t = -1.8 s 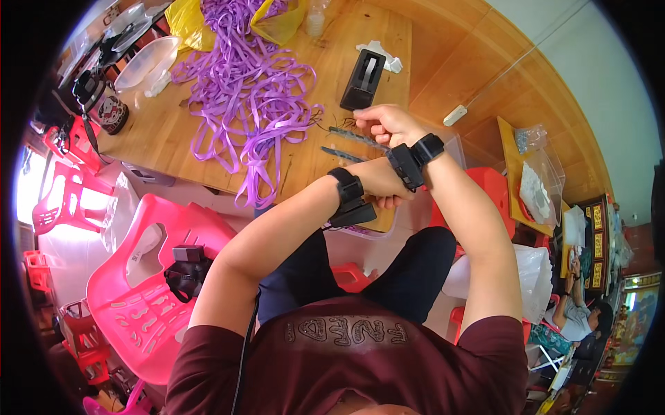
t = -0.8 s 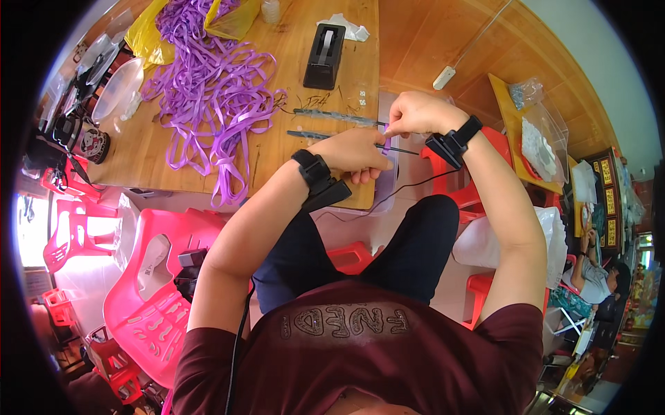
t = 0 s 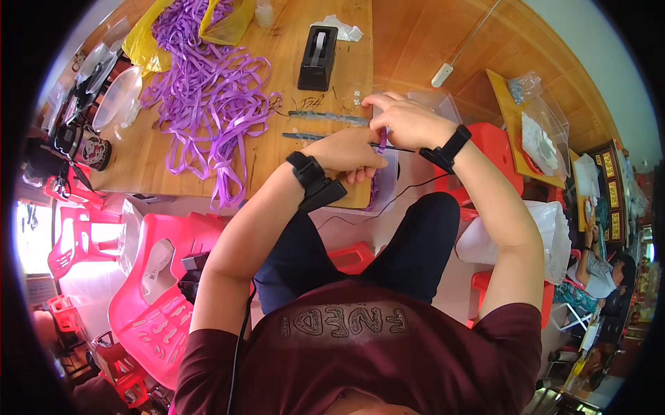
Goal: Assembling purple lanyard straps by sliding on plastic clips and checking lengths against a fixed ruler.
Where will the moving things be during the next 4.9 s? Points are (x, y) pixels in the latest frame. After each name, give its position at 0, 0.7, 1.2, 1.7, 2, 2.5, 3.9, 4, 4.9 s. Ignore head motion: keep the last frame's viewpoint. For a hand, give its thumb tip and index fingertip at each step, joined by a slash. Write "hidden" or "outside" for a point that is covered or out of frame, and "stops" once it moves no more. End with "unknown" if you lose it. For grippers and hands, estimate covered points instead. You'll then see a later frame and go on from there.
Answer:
purple lanyard strap: (382, 139) (379, 137) (380, 138) (381, 137) (378, 137) (399, 142) hidden hidden hidden
purple lanyard strap: hidden hidden hidden hidden hidden hidden (327, 180) (314, 199) (320, 205)
left hand: (385, 164)/(376, 162) (382, 163)/(378, 147) (383, 163)/(383, 157) (382, 163)/(380, 147) (381, 164)/(379, 148) (372, 158)/(376, 137) (325, 202)/(330, 182) (281, 146)/(269, 129) (237, 131)/(242, 102)
right hand: (398, 134)/(380, 138) (395, 137)/(383, 136) (376, 135)/(362, 133) (390, 123)/(373, 131) (387, 138)/(372, 135) (410, 132)/(401, 135) (364, 188)/(353, 174) (367, 197)/(354, 185) (408, 249)/(401, 244)

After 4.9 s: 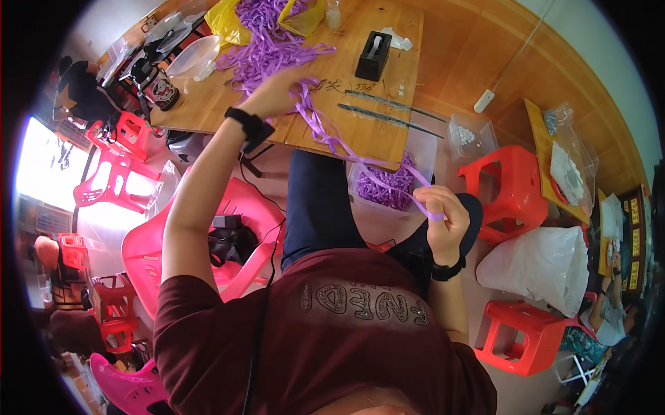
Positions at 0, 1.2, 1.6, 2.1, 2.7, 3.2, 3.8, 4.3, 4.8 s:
purple lanyard strap: (359, 161) (388, 142) (390, 138) (436, 164) (424, 128) (423, 124) (409, 130) (405, 133) (417, 137)
left hand: (300, 97)/(309, 77) (421, 196)/(416, 193) (417, 200)/(415, 183) (404, 162)/(406, 153) (435, 219)/(441, 197) (433, 208)/(435, 198) (429, 218)/(427, 201) (423, 205)/(421, 197) (431, 216)/(432, 195)
right hand: (428, 200)/(422, 199) (408, 108)/(416, 115) (416, 110)/(419, 119) (444, 121)/(443, 123) (420, 107)/(423, 116) (420, 105)/(421, 118) (401, 111)/(406, 123) (398, 114)/(402, 123) (412, 116)/(413, 123)

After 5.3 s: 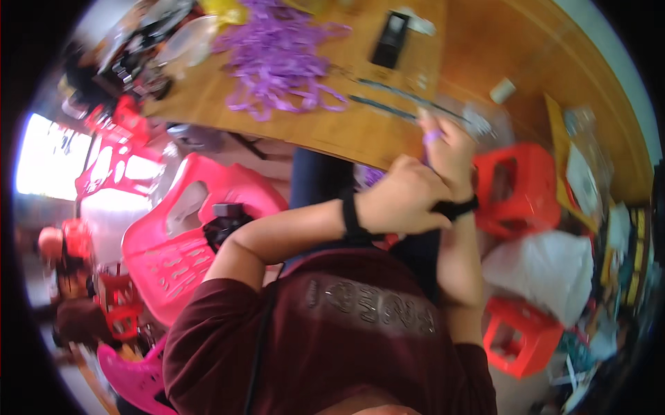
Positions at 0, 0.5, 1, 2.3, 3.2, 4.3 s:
purple lanyard strap: (431, 138) (461, 156) (488, 182) (474, 196) (466, 126) (423, 167)
left hand: (444, 226)/(446, 204) (431, 164)/(429, 141) (470, 201)/(476, 181) (446, 189)/(441, 203) (450, 144)/(453, 137) (440, 120)/(449, 112)
right hand: (426, 115)/(429, 129) (456, 129)/(452, 136) (502, 149)/(493, 151) (494, 201)/(498, 184) (475, 122)/(467, 108) (390, 215)/(387, 226)

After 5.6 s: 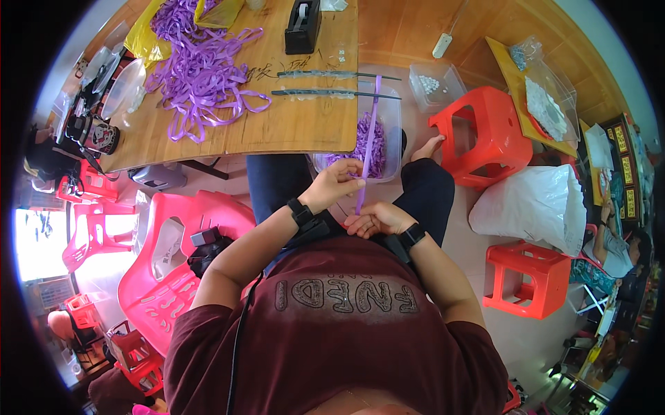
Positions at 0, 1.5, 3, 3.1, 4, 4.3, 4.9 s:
purple lanyard strap: (370, 143) (368, 144) (374, 71) (376, 87) (372, 98) (370, 118) (378, 114)
left hand: (362, 183)/(364, 169) (369, 212)/(362, 214) (377, 70)/(381, 65) (377, 75)/(380, 71) (374, 78)/(370, 78) stops
right hand: (357, 209)/(347, 223) (372, 86)/(364, 87) (374, 68)/(374, 68) (373, 72)/(373, 73) (356, 121)/(363, 129) (360, 165)/(368, 176) (380, 157)/(371, 147)

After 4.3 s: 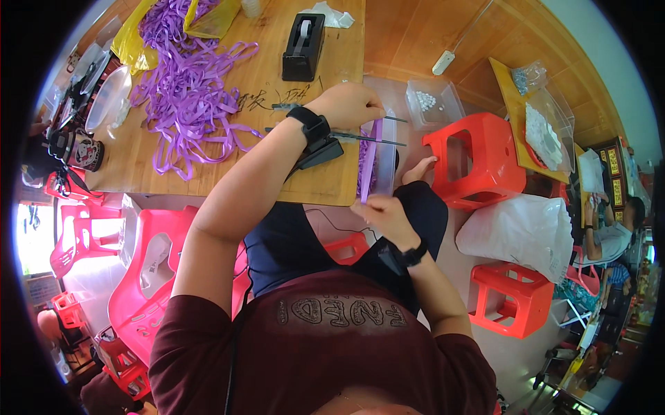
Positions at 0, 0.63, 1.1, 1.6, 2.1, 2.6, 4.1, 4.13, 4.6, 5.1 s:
purple lanyard strap: (370, 158) (380, 160) (379, 164) (386, 112) (379, 122) (381, 131) stops
piece of clear tape: hidden hidden hidden hidden hidden hidden (304, 37) (303, 36) (304, 62) (366, 103)
left hand: (381, 113)/(375, 112) (380, 115)/(374, 113) (380, 113)/(377, 112) (370, 78)/(367, 77) (378, 110)/(375, 108) (379, 114)/(374, 115) (376, 151)/(375, 162) (377, 150)/(377, 161) (384, 150)/(382, 162) (379, 153)/(374, 160)
right hand: (356, 205)/(363, 215) (381, 214)/(372, 201) (374, 218)/(362, 212) (388, 91)/(384, 83) (379, 101)/(375, 101) (376, 142)/(368, 131) (302, 41)/(308, 47) (302, 40)/(307, 46) (304, 67)/(306, 74) (362, 98)/(369, 107)

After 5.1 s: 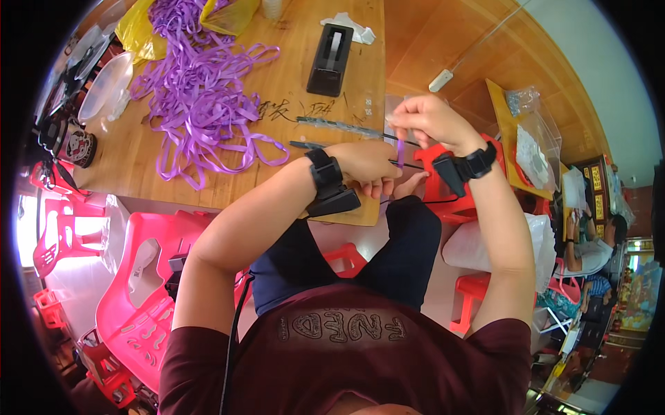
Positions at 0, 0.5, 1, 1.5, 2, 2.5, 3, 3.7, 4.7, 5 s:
piece of clear tape: (392, 127) (400, 150) (400, 146) hidden hidden hidden hidden hidden hidden hidden
left hand: (398, 175)/(391, 181) (397, 174)/(391, 178) (396, 174)/(390, 177) (395, 173)/(392, 175) (393, 174)/(392, 169) (394, 173)/(394, 169) (391, 173)/(392, 172) (394, 174)/(391, 166) (388, 175)/(387, 161) (387, 175)/(389, 161)
right hand: (389, 121)/(394, 130) (402, 149)/(412, 149) (411, 146)/(407, 143) (423, 151)/(408, 145) (407, 154)/(393, 151) (396, 150)/(379, 147) (418, 142)/(389, 144) (410, 151)/(399, 151) (416, 145)/(414, 143) (404, 148)/(408, 156)

